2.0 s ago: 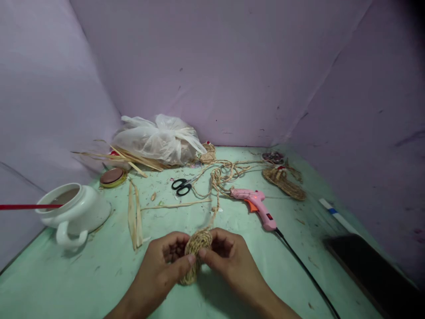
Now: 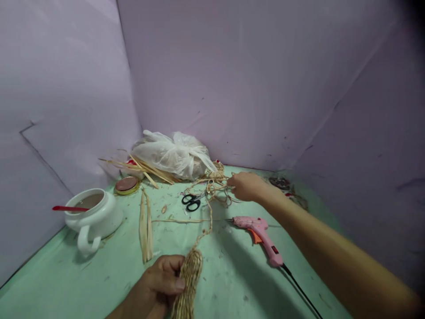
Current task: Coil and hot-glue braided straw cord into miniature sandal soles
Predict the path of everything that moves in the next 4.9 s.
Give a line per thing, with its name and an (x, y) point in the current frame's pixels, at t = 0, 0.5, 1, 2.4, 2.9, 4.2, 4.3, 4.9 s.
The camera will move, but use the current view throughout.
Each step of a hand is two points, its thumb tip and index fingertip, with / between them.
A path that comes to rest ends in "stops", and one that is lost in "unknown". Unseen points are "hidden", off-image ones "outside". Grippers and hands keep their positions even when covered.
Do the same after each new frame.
coiled straw sandal sole: (188, 285) (165, 282) (169, 281) (192, 272) (193, 268) (196, 272) (197, 271) (200, 273)
braided straw cord: (216, 188) (216, 195) (213, 194) (215, 201) stops
pink hot glue gun: (260, 232) (260, 232) (260, 232) (275, 253) (269, 271) (271, 274) stops
left hand: (185, 287)/(193, 280) (166, 274)/(169, 275) (172, 272)/(175, 271) (197, 272)/(194, 279) (193, 269)/(193, 279) (196, 273)/(194, 284) (197, 274)/(195, 286) (200, 277)/(198, 289)
right hand: (220, 192)/(219, 188) (212, 228)/(202, 235) (219, 197)/(214, 207) (280, 288)/(265, 269) (281, 297)/(257, 293) (283, 298)/(264, 303) (284, 299)/(264, 304) (284, 303)/(266, 309)

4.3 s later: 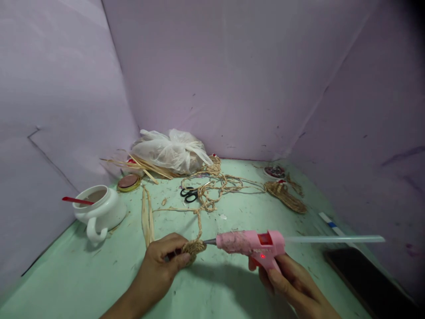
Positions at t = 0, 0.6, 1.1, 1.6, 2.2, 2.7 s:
coiled straw sandal sole: (193, 250) (196, 251) (192, 255) (195, 259) stops
left hand: (192, 252)/(192, 262) (195, 254)/(194, 264) (194, 254)/(195, 256) (198, 256)/(197, 260) (199, 256)/(198, 260) (197, 254)/(199, 257)

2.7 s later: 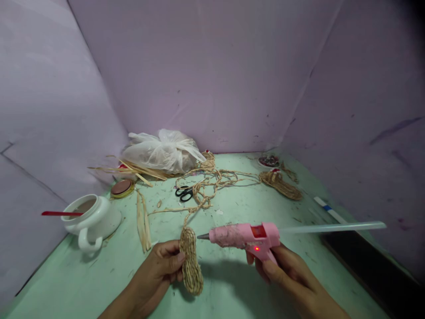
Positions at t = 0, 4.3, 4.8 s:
pink hot glue gun: (251, 239) (243, 249) (243, 250)
left hand: (191, 254)/(195, 256) (188, 251)/(192, 248) unknown

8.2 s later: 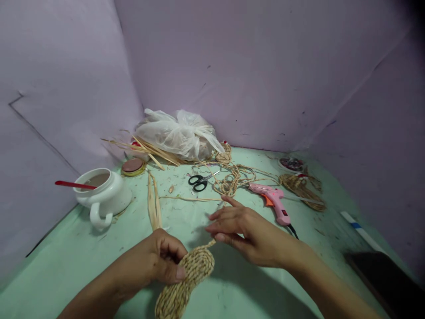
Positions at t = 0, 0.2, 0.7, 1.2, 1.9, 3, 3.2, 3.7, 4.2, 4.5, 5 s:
coiled straw sandal sole: (187, 279) (187, 277) (187, 264) (188, 258) (192, 255) (199, 254) (198, 252) (201, 256) (201, 254) (209, 266) (212, 274)
braided straw cord: (228, 183) (227, 183) (233, 184) (242, 188) (245, 193) (247, 202) (246, 202) (244, 208) (243, 209) (241, 206) (240, 205)
left hand: (189, 281)/(191, 283) (191, 278)/(193, 279) (192, 256)/(191, 263) (193, 246)/(195, 250) (196, 242)/(195, 248) (200, 246)/(200, 242) (200, 246)/(199, 243) (203, 250)/(202, 247) (206, 251)/(202, 251) (205, 264)/(192, 275) (194, 265)/(207, 246)
right hand: (217, 238)/(206, 239) (218, 235)/(213, 242) (228, 235)/(211, 235) (229, 232)/(216, 231) (223, 249)/(208, 235) (224, 251)/(210, 246) (220, 251)/(210, 253) (229, 256)/(213, 249) (224, 264)/(209, 245) (226, 264)/(209, 252) (247, 261)/(228, 251)

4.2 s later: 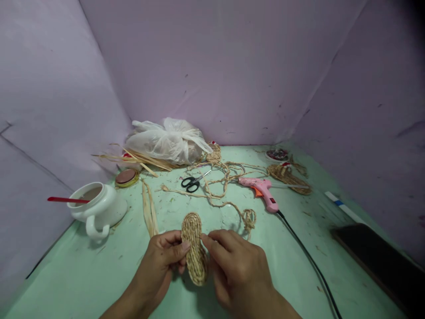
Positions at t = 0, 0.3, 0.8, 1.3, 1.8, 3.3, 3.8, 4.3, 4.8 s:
coiled straw sandal sole: (194, 249) (204, 260) (210, 268) (215, 276) (217, 277) (215, 276) (214, 285) (218, 293) (221, 295)
braided straw cord: (227, 202) (228, 200) (228, 199) (229, 204) (230, 206) (228, 215) stops
left hand: (197, 245)/(195, 247) (200, 259)/(189, 272) (192, 263)/(203, 243) (193, 260)/(202, 259) (193, 263)/(202, 267) (197, 266)/(203, 269) (198, 276)/(210, 268) (213, 306)/(218, 287) (216, 306)/(215, 294)
right hand: (215, 255)/(200, 240) (219, 256)/(203, 247) (239, 250)/(221, 244) (237, 264)/(240, 277) (246, 260)/(242, 271) (244, 276)/(225, 275) (232, 288)/(225, 284) (231, 294)/(224, 286) (236, 274)/(227, 281)

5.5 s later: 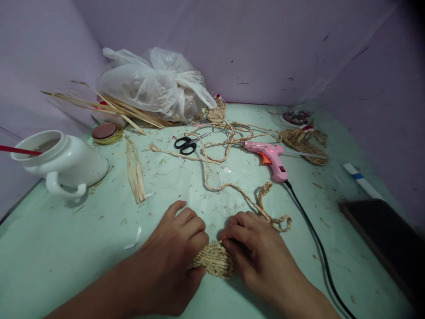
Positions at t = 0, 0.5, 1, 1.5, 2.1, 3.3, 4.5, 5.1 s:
coiled straw sandal sole: (211, 258) (214, 259) (221, 265) (218, 262) (211, 257) (210, 255) (209, 254) (206, 252)
braided straw cord: (228, 185) (232, 191) (235, 193) (235, 194) (230, 189) stops
left hand: (203, 267)/(204, 259) (202, 264)/(204, 261) (207, 259)/(211, 263) (210, 263)/(211, 267) (196, 261)/(207, 268) (206, 266)/(209, 258) (201, 264)/(210, 252) (207, 254)/(208, 251)
right hand: (230, 240)/(221, 247) (236, 245)/(224, 245) (240, 252)/(232, 257) (223, 269)/(213, 256) (217, 256)/(214, 252) (228, 259)/(220, 252) stops

